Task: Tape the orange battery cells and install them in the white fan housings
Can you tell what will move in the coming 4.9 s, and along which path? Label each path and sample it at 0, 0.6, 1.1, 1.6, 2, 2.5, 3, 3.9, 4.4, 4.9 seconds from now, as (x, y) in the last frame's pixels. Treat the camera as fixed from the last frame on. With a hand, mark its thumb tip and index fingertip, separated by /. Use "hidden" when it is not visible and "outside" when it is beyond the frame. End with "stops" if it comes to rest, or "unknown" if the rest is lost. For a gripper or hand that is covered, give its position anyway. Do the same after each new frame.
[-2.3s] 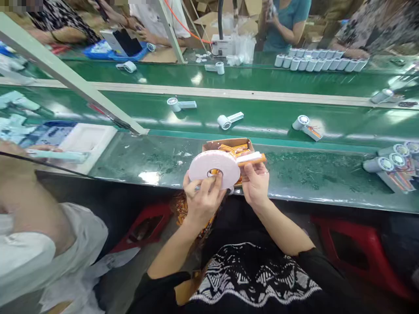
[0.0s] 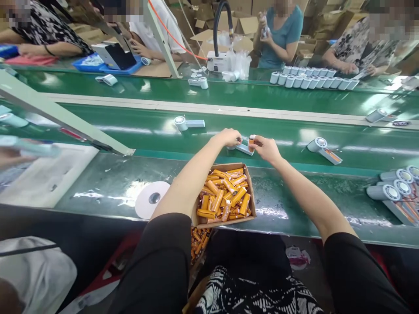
white foam tape roll: (153, 200) (153, 200) (153, 200) (156, 200) (156, 220) (175, 216) (189, 213) (195, 214) (193, 214) (193, 217)
orange battery cell: (251, 142) (243, 148) (263, 150) (288, 153) (314, 155) stops
white fan housing: (240, 146) (238, 146) (245, 144) (249, 145) (304, 152) stops
left hand: (239, 145)/(239, 144) (243, 142)/(245, 141) (215, 146)/(217, 140) (159, 221)/(159, 204) (168, 232)/(160, 232) (183, 229)/(178, 222) (187, 229)/(191, 221) (195, 231)/(198, 221) (196, 232)/(195, 221) (192, 234)/(195, 223)
right hand: (251, 145)/(248, 140) (244, 152)/(245, 149) (250, 152)/(248, 150) (249, 156)/(250, 151) (185, 274)/(190, 277) (224, 185)/(225, 177) (238, 185)/(229, 185) (227, 185)/(218, 180) (235, 188)/(228, 187) (238, 188)/(239, 171)

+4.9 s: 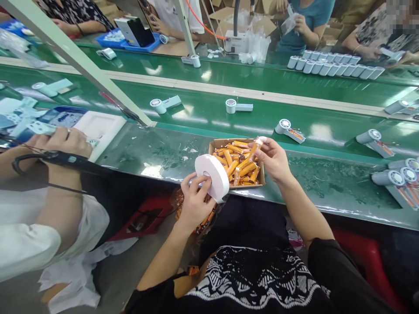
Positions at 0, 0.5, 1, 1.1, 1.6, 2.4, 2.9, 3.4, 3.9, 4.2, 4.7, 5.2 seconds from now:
white foam tape roll: (211, 176) (222, 179) (225, 181) (224, 181) (227, 175) (173, 164) (186, 159) stops
orange battery cell: (253, 151) (255, 165) (254, 172) (251, 176) (254, 171) (308, 142) (342, 176) (333, 150) (288, 113) (284, 114) (279, 117) (281, 117)
white fan housing: (238, 106) (238, 106) (238, 106) (238, 106) (238, 106) (238, 106) (273, 105) (275, 115) (275, 116) (275, 117) (278, 116) (278, 113)
left hand: (208, 192)/(213, 181) (211, 193)/(225, 184) (214, 193)/(227, 185) (214, 192)/(226, 185) (221, 188)/(232, 180) (182, 176)/(175, 166) (254, 115)/(252, 109) (263, 119)/(263, 121) (266, 116)/(266, 119) (271, 114)/(271, 117) (276, 112)/(275, 116) (217, 126)/(216, 127)
right hand: (254, 151)/(253, 141) (252, 172)/(267, 151) (251, 181)/(261, 166) (249, 186)/(256, 171) (250, 177)/(252, 157) (307, 144)/(318, 132) (339, 177)/(345, 171) (327, 155)/(334, 145) (282, 119)/(284, 110) (279, 122)/(278, 114) (272, 127)/(273, 121) (278, 121)/(276, 120)

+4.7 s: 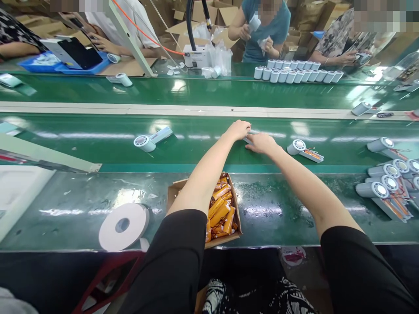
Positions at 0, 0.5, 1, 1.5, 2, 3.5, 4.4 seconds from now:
white foam tape roll: (123, 227) (123, 227) (111, 235) (66, 277) hidden (172, 281) (182, 301)
orange battery cell: (251, 138) (253, 138) (292, 152) stops
orange battery cell: hidden hidden hidden hidden (202, 186) (220, 240) (245, 242)
white fan housing: (248, 137) (248, 134) (283, 148) stops
left hand: (248, 130)/(248, 133) (171, 167)/(174, 164) (127, 246)/(125, 229) (138, 259)/(114, 250) unknown
right hand: (247, 146)/(247, 139) (251, 140)/(250, 138) (209, 206)/(206, 198) outside (198, 185)/(202, 179) (223, 263)/(224, 233) (234, 254)/(243, 228)

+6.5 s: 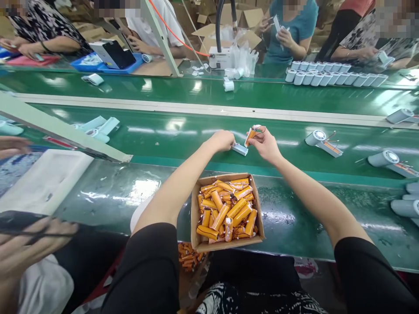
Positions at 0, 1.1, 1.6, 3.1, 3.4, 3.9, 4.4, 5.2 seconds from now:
white foam tape roll: (138, 215) (138, 215) (138, 215) (187, 252) (140, 239) (174, 239) (183, 241) (217, 278)
orange battery cell: (251, 136) (247, 147) (253, 150) (272, 213) stops
orange battery cell: hidden hidden hidden hidden hidden (229, 187) (222, 225) (331, 190)
white fan housing: (237, 147) (241, 144) (248, 148) (260, 205) stops
left hand: (229, 149)/(233, 148) (242, 136)/(239, 136) (245, 136)/(243, 135) (179, 258)/(182, 259) (171, 250)/(160, 232) (175, 254)/(183, 240) (179, 257)/(195, 236) (212, 280)/(211, 267)
right hand: (247, 141)/(251, 129) (243, 150)/(242, 146) (253, 148)/(256, 150) outside/(213, 273) (200, 284)/(207, 275) (217, 201)/(214, 187) (213, 242)/(211, 220) (307, 197)/(310, 171)

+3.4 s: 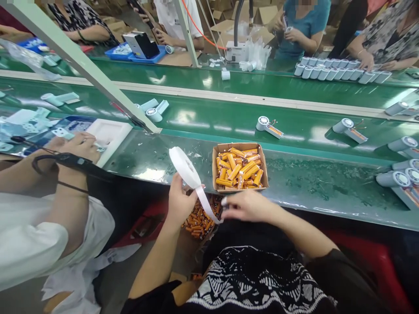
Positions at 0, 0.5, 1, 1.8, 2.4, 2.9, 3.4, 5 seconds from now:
white foam tape roll: (185, 167) (204, 175) (211, 176) (235, 197) (189, 172) stops
orange battery cell: hidden (242, 147) (239, 168) (318, 136) (261, 200) (262, 202) (285, 187) (305, 171)
left hand: (201, 183)/(193, 172) (202, 190)/(209, 180) (206, 190)/(218, 176) (230, 205)/(231, 192) (254, 211)/(255, 199) (252, 208)/(255, 207) (218, 192)/(223, 203) unknown
right hand: (222, 205)/(225, 204) (234, 156)/(231, 147) (232, 177)/(231, 164) (301, 139)/(306, 127) (250, 215)/(246, 203) (251, 213)/(249, 209) (276, 195)/(276, 185) (302, 182)/(308, 176)

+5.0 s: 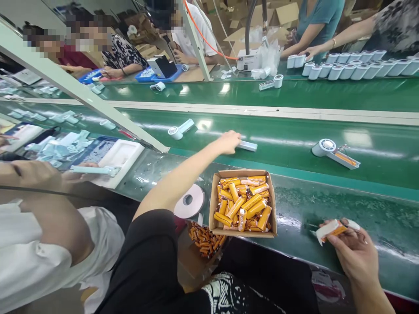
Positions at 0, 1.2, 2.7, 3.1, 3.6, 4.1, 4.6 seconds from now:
white foam tape roll: (189, 201) hidden (167, 214) (184, 221) (217, 233) (220, 230) (231, 238)
orange battery cell: (332, 230) (273, 154) (282, 200) stops
orange battery cell: hidden hidden hidden (244, 213) (256, 231) (250, 232) (276, 231)
white fan housing: hidden (269, 154) (273, 189) stops
right hand: (326, 232)/(337, 222) (270, 159)/(269, 154) outside/(214, 309) (238, 215)/(247, 213) (255, 243)/(268, 237) (250, 253)/(255, 227) (266, 241)/(268, 219)

